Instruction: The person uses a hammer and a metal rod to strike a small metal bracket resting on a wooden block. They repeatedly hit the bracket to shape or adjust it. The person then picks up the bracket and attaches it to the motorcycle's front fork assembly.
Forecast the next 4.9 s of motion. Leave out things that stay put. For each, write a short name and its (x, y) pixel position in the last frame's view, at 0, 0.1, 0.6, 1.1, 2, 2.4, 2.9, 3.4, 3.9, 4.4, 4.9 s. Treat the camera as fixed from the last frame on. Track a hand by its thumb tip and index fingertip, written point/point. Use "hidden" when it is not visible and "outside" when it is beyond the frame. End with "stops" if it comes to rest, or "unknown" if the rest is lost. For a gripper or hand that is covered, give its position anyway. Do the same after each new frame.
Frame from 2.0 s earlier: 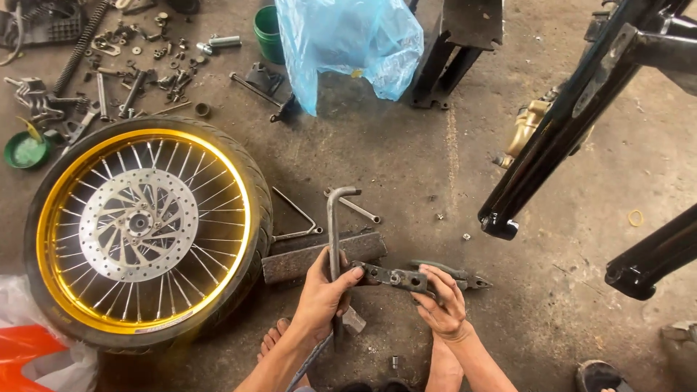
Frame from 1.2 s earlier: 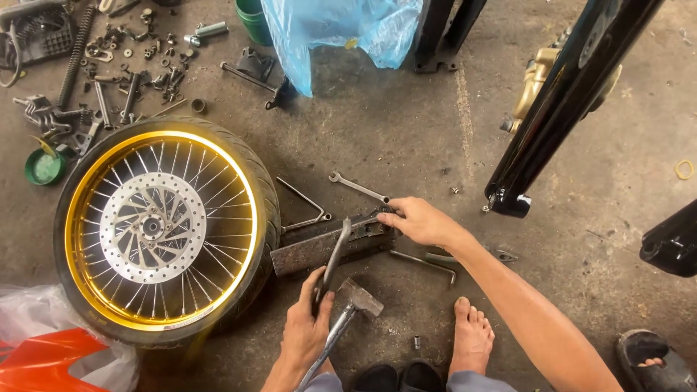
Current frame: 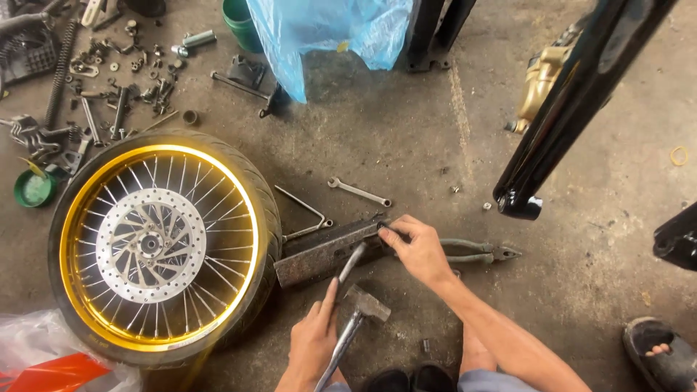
L-shaped steel rod: (339, 286) (331, 279) (333, 319) (330, 293) (358, 293) (352, 289) (333, 287) (356, 283) (348, 360) (358, 283) (347, 284)
dark metal bracket with holes: (372, 228) (373, 222) (374, 231) (392, 245) (399, 227) (404, 232) (402, 238) (404, 238) (405, 236) (407, 239) (404, 233)
left hand: (335, 315)/(333, 281) (330, 319)/(326, 290) (331, 332)/(324, 311) (334, 320)/(328, 287) (357, 318)/(357, 287) (353, 316)/(349, 285) (341, 315)/(330, 283) (357, 317)/(352, 282) (348, 334)/(352, 323) (353, 320)/(354, 286) (349, 317)/(349, 291)
right hand: (383, 234)/(387, 234) (384, 234)/(387, 235) (384, 234)/(387, 237) (399, 229)/(401, 239) (396, 207)/(398, 219) (405, 215)/(399, 212) (407, 245)/(408, 232) (401, 253)/(407, 234) (404, 253)/(408, 236) (403, 251)/(410, 240) (407, 243)/(412, 236)

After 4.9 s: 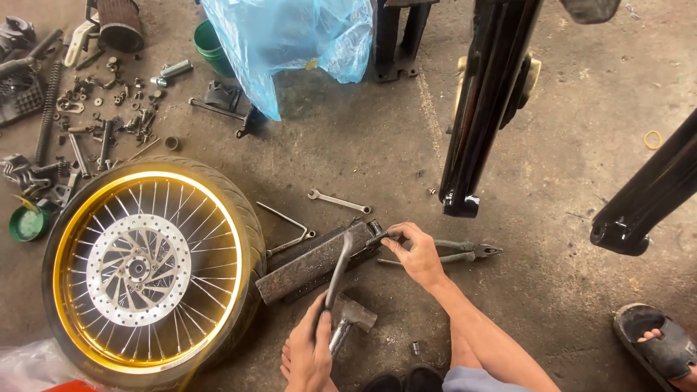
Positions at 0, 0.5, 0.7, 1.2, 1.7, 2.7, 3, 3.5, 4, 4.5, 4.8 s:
L-shaped steel rod: (331, 290) (349, 281) (358, 270) (353, 266) (349, 332) hidden hidden (279, 344) stops
dark metal bracket with holes: (380, 234) (383, 226) (387, 225) (385, 225) (387, 230) (380, 367) (287, 372) (309, 268) (326, 240) (327, 249) (331, 250)
left hand: (329, 320)/(329, 295) (347, 316)/(345, 290) (354, 316)/(358, 280) (353, 308)/(351, 277) (353, 334)/(353, 304) (283, 352)/(301, 306) (245, 366)/(261, 359) (264, 273)/(280, 270) (282, 254)/(299, 245) (296, 265)/(305, 252) (305, 270)/(307, 255)
right hand: (384, 243)/(387, 237) (385, 241)/(391, 234) (387, 240)/(393, 233) (386, 241)/(392, 235) (389, 240)/(396, 234) outside (349, 358)/(313, 346) (332, 281)/(318, 251) (344, 254)/(346, 222) (342, 263)/(343, 225) (344, 261)/(341, 229)

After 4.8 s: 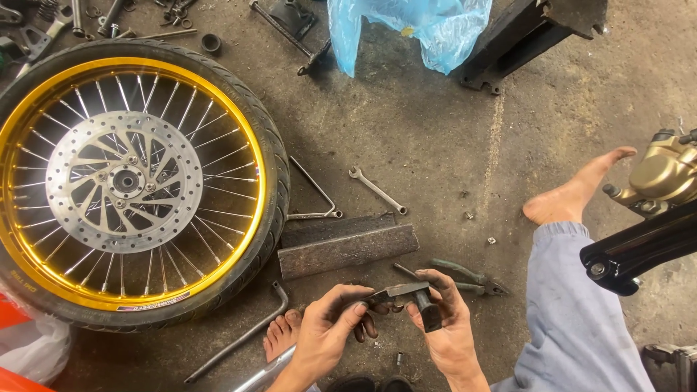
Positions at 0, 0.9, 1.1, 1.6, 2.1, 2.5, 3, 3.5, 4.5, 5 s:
L-shaped steel rod: (244, 339) (245, 337) (233, 337) (221, 339) (303, 301) (342, 301) (347, 301) (320, 358) (339, 304) (331, 301)
dark metal bracket with holes: (401, 296) (437, 257) (425, 251) (421, 257) (426, 271) (406, 259) (406, 255) (399, 260) (406, 267) (396, 263)
left hand: (365, 310)/(372, 291) (290, 321)/(282, 301) (237, 362)/(239, 329) (235, 355)/(232, 337) (326, 335)/(328, 310) (352, 334)/(358, 297) (356, 343)/(364, 312) (343, 349)/(349, 338) (349, 343)/(355, 306) (349, 334)/(348, 304)
right hand: (407, 312)/(419, 275) (442, 267)/(444, 247) (434, 255)/(432, 236) (438, 267)/(437, 248) (439, 283)/(447, 282) (415, 283)/(430, 277) (410, 277)/(412, 251) (411, 277)/(412, 254) (408, 299)/(410, 241) (396, 298)/(398, 252)

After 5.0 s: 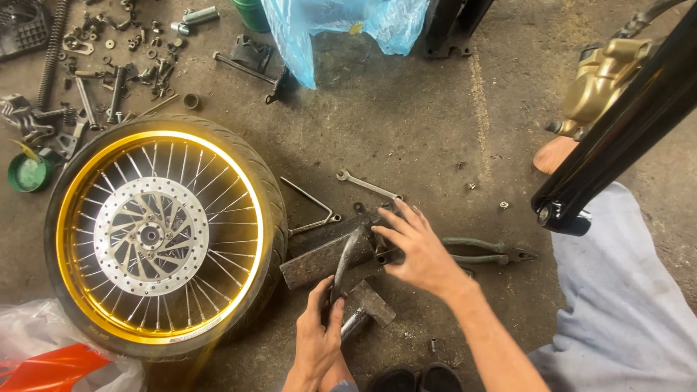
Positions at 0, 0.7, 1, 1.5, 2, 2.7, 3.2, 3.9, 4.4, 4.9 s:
L-shaped steel rod: (335, 283) (344, 277) (336, 296) (343, 296) (334, 279) (335, 316) (306, 350) stops
dark metal bracket with holes: (375, 233) (381, 236) (378, 233) (377, 231) (379, 241) (404, 262) (369, 263) (350, 261) (345, 262) (329, 257)
left hand: (342, 306)/(335, 280) (342, 305)/(339, 273) (334, 321)/(325, 300) (339, 320)/(331, 299) (336, 307)/(329, 274) (335, 320)/(330, 300) (382, 291)/(371, 275) (350, 280)/(328, 257) (344, 280)/(319, 258) (356, 289)/(331, 255)
right hand: (385, 265)/(372, 223) (381, 255)/(387, 221) (377, 250)/(379, 228) (378, 251)/(377, 230) (379, 252)/(372, 227) (393, 274)/(391, 255) (464, 190)/(472, 177) (354, 290)/(354, 272) (369, 295)/(367, 280) (420, 225)/(430, 208)

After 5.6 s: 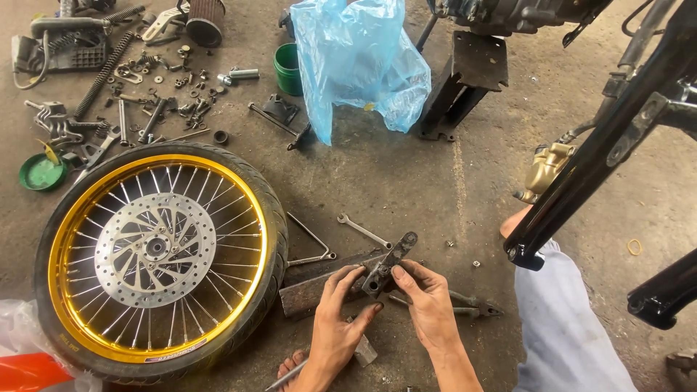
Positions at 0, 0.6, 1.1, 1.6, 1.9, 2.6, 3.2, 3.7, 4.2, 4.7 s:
dark metal bracket with holes: (388, 266) (386, 273) (385, 270) (391, 274) (386, 277) (371, 280) (369, 285) (388, 307) (403, 309) (405, 309)
left hand: (384, 312)/(365, 269) (369, 299)/(365, 277) (353, 293)/(364, 301) (359, 305)/(366, 289) (358, 303)/(362, 302) (342, 300)/(338, 273) (348, 306)/(350, 285) (374, 336)/(377, 322) (378, 339)/(379, 325) (383, 354)/(387, 319)
right hand: (397, 276)/(391, 266) (398, 281)/(393, 271) (399, 277)/(394, 265) (410, 270)/(394, 268) (417, 280)/(399, 255) (395, 304)/(393, 281) (385, 294)/(379, 275) (387, 300)/(383, 277) (401, 296)/(399, 282) (407, 298)/(417, 278)

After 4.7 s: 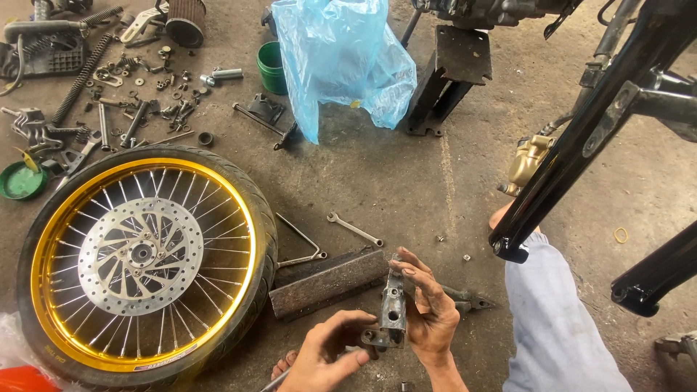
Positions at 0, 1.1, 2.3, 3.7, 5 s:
L-shaped steel rod: (283, 377) (283, 377) (283, 377) (324, 356) (406, 333)
dark metal bracket with holes: (392, 310) (377, 303) (384, 281) (373, 261) (380, 267)
left hand: (371, 357)/(375, 321) (363, 335)/(369, 315) (357, 298)/(359, 283) (323, 359)/(315, 346) (354, 342)/(358, 321)
right hand: (394, 298)/(402, 278) (387, 316)/(368, 299) (392, 303)/(392, 275) (395, 267)/(387, 244) (396, 271)/(395, 249)

